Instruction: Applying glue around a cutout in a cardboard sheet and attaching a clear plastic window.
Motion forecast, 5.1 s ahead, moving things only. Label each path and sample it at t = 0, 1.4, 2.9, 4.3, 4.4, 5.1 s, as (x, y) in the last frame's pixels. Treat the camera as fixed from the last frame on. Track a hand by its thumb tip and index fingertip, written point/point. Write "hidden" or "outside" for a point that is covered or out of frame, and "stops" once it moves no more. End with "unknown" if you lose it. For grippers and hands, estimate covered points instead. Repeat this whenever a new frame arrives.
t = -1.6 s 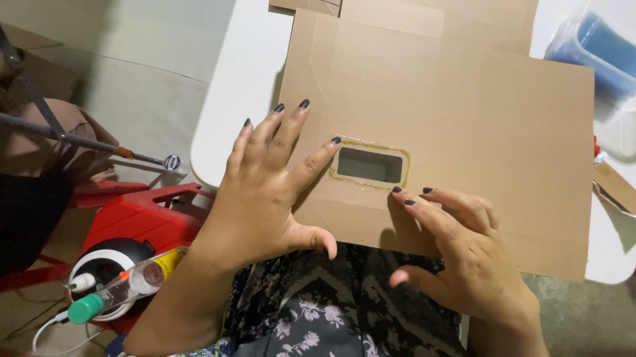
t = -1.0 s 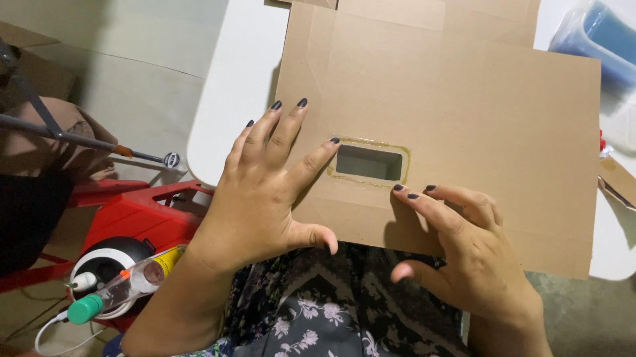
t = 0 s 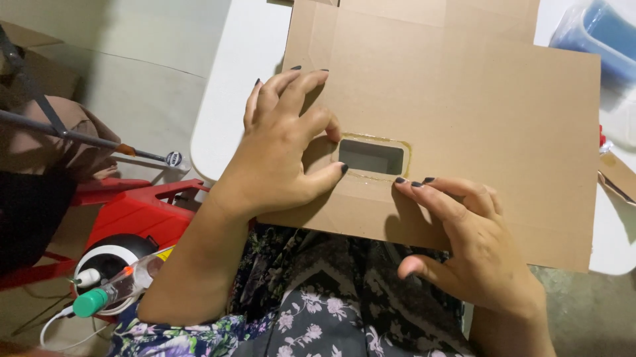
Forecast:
left hand: (337, 166)/(330, 145) (338, 168)/(326, 144) (329, 135)/(324, 99) stops
right hand: (400, 270)/(418, 188) (365, 268)/(377, 165) (380, 234)/(368, 120) (412, 220)/(406, 116) (421, 218)/(421, 114) (427, 225)/(429, 121)

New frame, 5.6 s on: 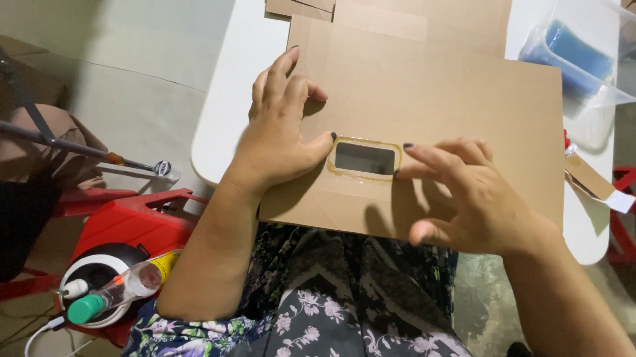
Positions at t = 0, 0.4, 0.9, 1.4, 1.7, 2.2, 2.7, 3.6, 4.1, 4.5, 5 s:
left hand: (322, 138)/(318, 105) (322, 136)/(318, 104) (321, 138)/(319, 106) (326, 138)/(319, 106) (327, 158)/(342, 112) (321, 205)/(337, 181) (313, 179)/(332, 157) (306, 180)/(331, 157) (306, 186)/(332, 167) (306, 192)/(333, 175) (316, 185)/(322, 182)
right hand: (416, 246)/(411, 150) (417, 233)/(414, 145) (420, 235)/(413, 154) (407, 221)/(405, 148) (409, 220)/(405, 149) (410, 221)/(405, 150) stops

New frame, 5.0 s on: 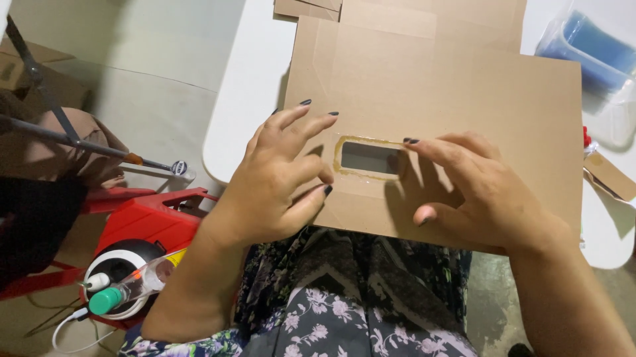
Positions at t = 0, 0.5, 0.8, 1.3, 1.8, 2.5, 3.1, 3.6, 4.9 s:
left hand: (320, 185)/(326, 182) (356, 173)/(337, 178) (312, 169)/(324, 145) (328, 167)/(336, 128) (332, 168)/(339, 132) (331, 165)/(344, 135) (310, 166)/(339, 139) stops
right hand: (420, 221)/(419, 146) (433, 190)/(444, 196) (438, 188)/(433, 181) (356, 232)/(363, 181) (346, 235)/(352, 181) (364, 233)/(368, 182) (373, 211)/(359, 139) (410, 207)/(400, 156) (419, 216)/(411, 158)

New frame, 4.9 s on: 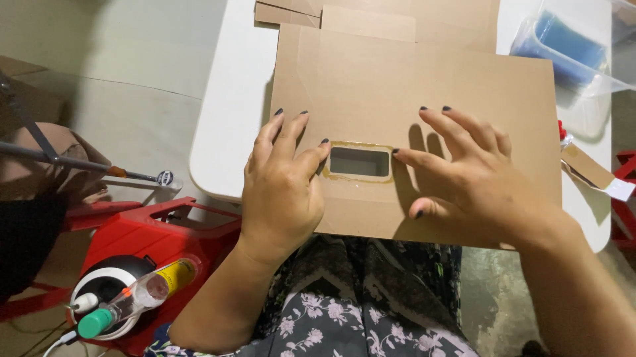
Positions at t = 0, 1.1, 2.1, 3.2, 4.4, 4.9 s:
left hand: (302, 174)/(328, 147) (331, 171)/(328, 147) (317, 163)/(322, 130) (317, 191)/(335, 142) (314, 166)/(332, 128) (316, 184)/(331, 155)
right hand: (411, 215)/(400, 158) (391, 247)/(388, 187) (395, 244)/(388, 192) (396, 249)/(401, 170) stops

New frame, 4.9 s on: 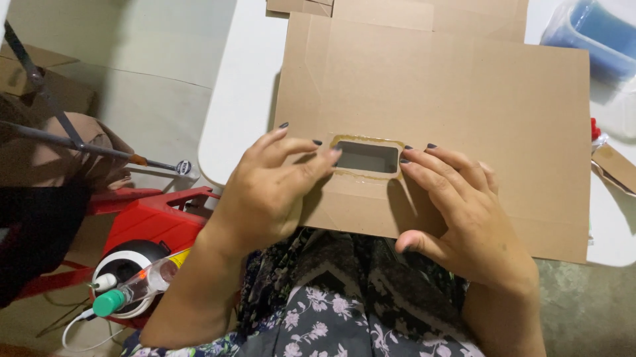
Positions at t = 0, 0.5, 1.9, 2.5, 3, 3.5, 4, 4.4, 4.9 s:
left hand: (318, 180)/(332, 150) (331, 170)/(320, 118) (380, 91)/(387, 22) outside outside (362, 111)/(363, 53) (360, 203)/(348, 163) (366, 213)/(356, 179) (360, 225)/(348, 182)
right hand: (397, 249)/(406, 167) (389, 246)/(405, 163) (456, 220)/(473, 172) (453, 219)/(470, 171) (450, 219)/(468, 169) (401, 206)/(415, 149) (402, 215)/(412, 171) (399, 234)/(401, 183) (407, 240)/(406, 187)

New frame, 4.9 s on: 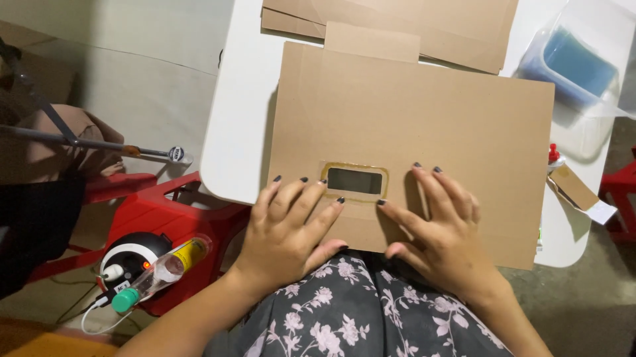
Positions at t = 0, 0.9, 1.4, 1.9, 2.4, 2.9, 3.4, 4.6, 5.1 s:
left hand: (346, 242)/(336, 204) (347, 251)/(344, 202) (351, 254)/(343, 203) (361, 253)/(353, 197) (351, 223)/(336, 158) (319, 194)/(327, 162) (298, 190)/(323, 172) (321, 193)/(325, 160) (302, 194)/(312, 182)
right hand: (385, 253)/(387, 206) (364, 259)/(366, 203) (361, 260)/(362, 204) (370, 260)/(369, 205) (374, 228)/(390, 169) (379, 230)/(390, 174) (384, 240)/(384, 202) (382, 241)/(385, 188) (404, 216)/(415, 209)

